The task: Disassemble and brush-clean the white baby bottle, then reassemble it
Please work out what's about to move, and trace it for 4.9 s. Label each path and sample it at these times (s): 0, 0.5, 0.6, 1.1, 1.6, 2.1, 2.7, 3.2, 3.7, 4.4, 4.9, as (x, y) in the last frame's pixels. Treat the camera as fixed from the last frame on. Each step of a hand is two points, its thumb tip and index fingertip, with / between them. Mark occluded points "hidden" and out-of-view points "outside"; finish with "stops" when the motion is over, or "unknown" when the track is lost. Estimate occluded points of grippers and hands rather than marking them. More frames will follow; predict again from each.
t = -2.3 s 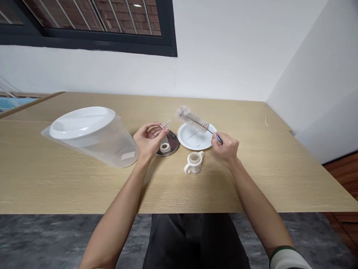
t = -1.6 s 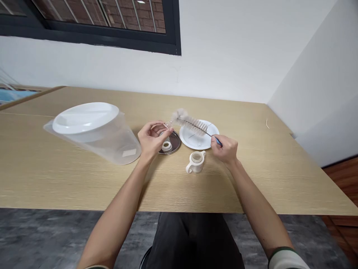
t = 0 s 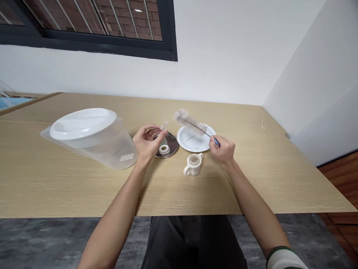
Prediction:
bottle brush with blue handle: (196, 128) (193, 129) (192, 130) (194, 130) (187, 136) (187, 136) (190, 132) (191, 132) (189, 133) (190, 133) (193, 131)
right hand: (213, 138)/(211, 144) (211, 140)/(210, 145) (210, 140)/(209, 145) (211, 140)/(211, 146) (207, 143)/(206, 147) (208, 143)/(206, 147) (210, 142)/(208, 146) stops

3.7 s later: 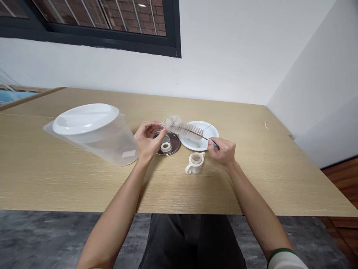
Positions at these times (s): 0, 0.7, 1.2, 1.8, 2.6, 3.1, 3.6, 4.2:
bottle brush with blue handle: (191, 132) (192, 131) (195, 129) (197, 127) (198, 129) (194, 130) (193, 131) (198, 128)

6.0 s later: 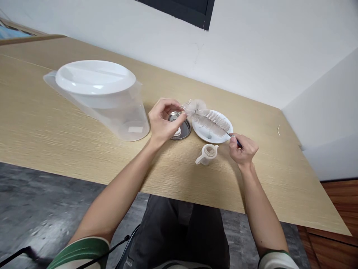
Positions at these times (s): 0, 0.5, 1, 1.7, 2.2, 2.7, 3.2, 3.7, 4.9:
bottle brush with blue handle: (214, 123) (212, 124) (217, 118) (213, 121) (216, 118) (212, 121) (217, 117) (221, 117) (228, 113)
clear silicone nipple: (185, 109) (183, 110) (189, 110) (185, 111) (187, 109) (185, 112) (187, 110) (189, 111) (184, 123)
left hand: (189, 114)/(180, 109) (189, 114)/(180, 109) (193, 117)/(183, 110) (190, 115)/(182, 110) (192, 116)/(181, 110) (191, 116)/(183, 110) (192, 118)/(183, 110) (192, 119)/(185, 110) (187, 125)/(183, 122)
right hand: (233, 138)/(229, 138) (232, 139)/(228, 139) (234, 134)/(230, 140) (232, 137)/(228, 138) (234, 134)/(230, 141) (232, 136)/(227, 140) (234, 136)/(230, 136) (236, 133)/(232, 138) (242, 132)/(235, 134)

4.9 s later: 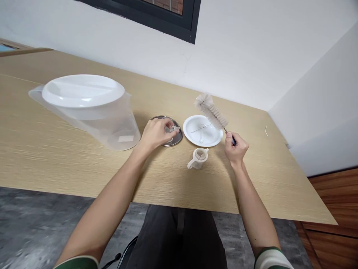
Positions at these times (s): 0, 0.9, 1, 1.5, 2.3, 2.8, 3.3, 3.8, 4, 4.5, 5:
bottle brush with blue handle: (216, 118) (233, 123) (231, 126) (229, 135) stops
thin wire straw brush: (201, 129) (201, 129) (201, 129) (201, 129) (205, 127) (222, 117) (256, 105) (297, 103) (301, 94) (253, 93) (228, 102)
clear straw with white weight: (201, 134) (201, 134) (201, 134) (201, 134) (201, 134) (201, 134) (200, 133) (211, 131) (212, 126) (212, 121) (221, 122)
left hand: (178, 131)/(174, 129) (181, 125)/(177, 132) (182, 126)/(177, 134) (179, 126)/(176, 133) (182, 131)/(179, 137) (180, 124)/(177, 129) (210, 127)/(199, 126) (219, 127)/(210, 124) (219, 127)/(216, 117) (216, 124)/(217, 113) (229, 118)/(225, 111)
right hand: (230, 135)/(224, 137) (235, 133)/(232, 136) (233, 135)/(231, 138) (226, 141)/(227, 143) (218, 120)/(219, 123) (235, 101)/(234, 106) (278, 85)/(267, 96) (326, 74)/(313, 88) (327, 68)/(316, 80) (280, 67)/(269, 78) (230, 83)/(228, 91)

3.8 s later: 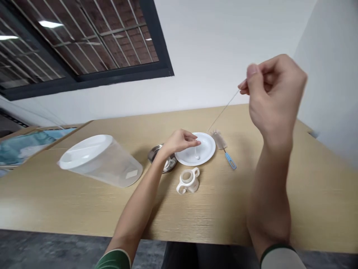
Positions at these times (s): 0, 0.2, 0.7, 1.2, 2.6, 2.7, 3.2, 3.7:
thin wire straw brush: (225, 109) (205, 105) (170, 116) (179, 124) (158, 117) (160, 119) (166, 120) (172, 131)
clear straw with white weight: (196, 149) (192, 144) (187, 141) (191, 141) (187, 137) (186, 136) (179, 134) (183, 135)
left hand: (200, 143)/(196, 141) (197, 144)/(197, 133) (189, 144)/(192, 131) (193, 136)/(196, 128) (192, 137)/(193, 127) (190, 135)/(192, 124) (183, 130)/(185, 120) (184, 128)/(188, 119)
right hand: (251, 63)/(251, 80) (235, 63)/(239, 76) (191, 83)/(199, 91) (175, 107)/(179, 113) (196, 86)/(196, 91) (188, 91)/(189, 96) (174, 103)/(178, 107) (173, 104)/(178, 110)

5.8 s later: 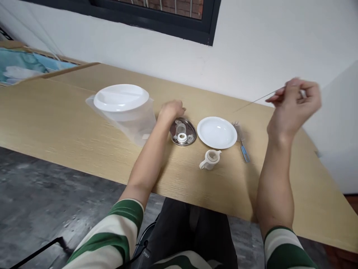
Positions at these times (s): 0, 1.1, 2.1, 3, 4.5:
bottle brush with blue handle: hidden (246, 140) (255, 141) (218, 160) (196, 165)
thin wire straw brush: (259, 99) (225, 134) stops
white baby bottle with handles: (211, 159) (211, 159) (182, 138) (180, 145) (164, 152)
left hand: (186, 110)/(180, 108) (222, 134)/(211, 124) (185, 144)/(182, 128) (174, 151)/(185, 139) (159, 157)/(174, 147)
right hand: (294, 82)/(292, 89) (240, 150)/(244, 153) (248, 147)/(240, 145) (226, 161)/(221, 165) (207, 167)/(206, 172)

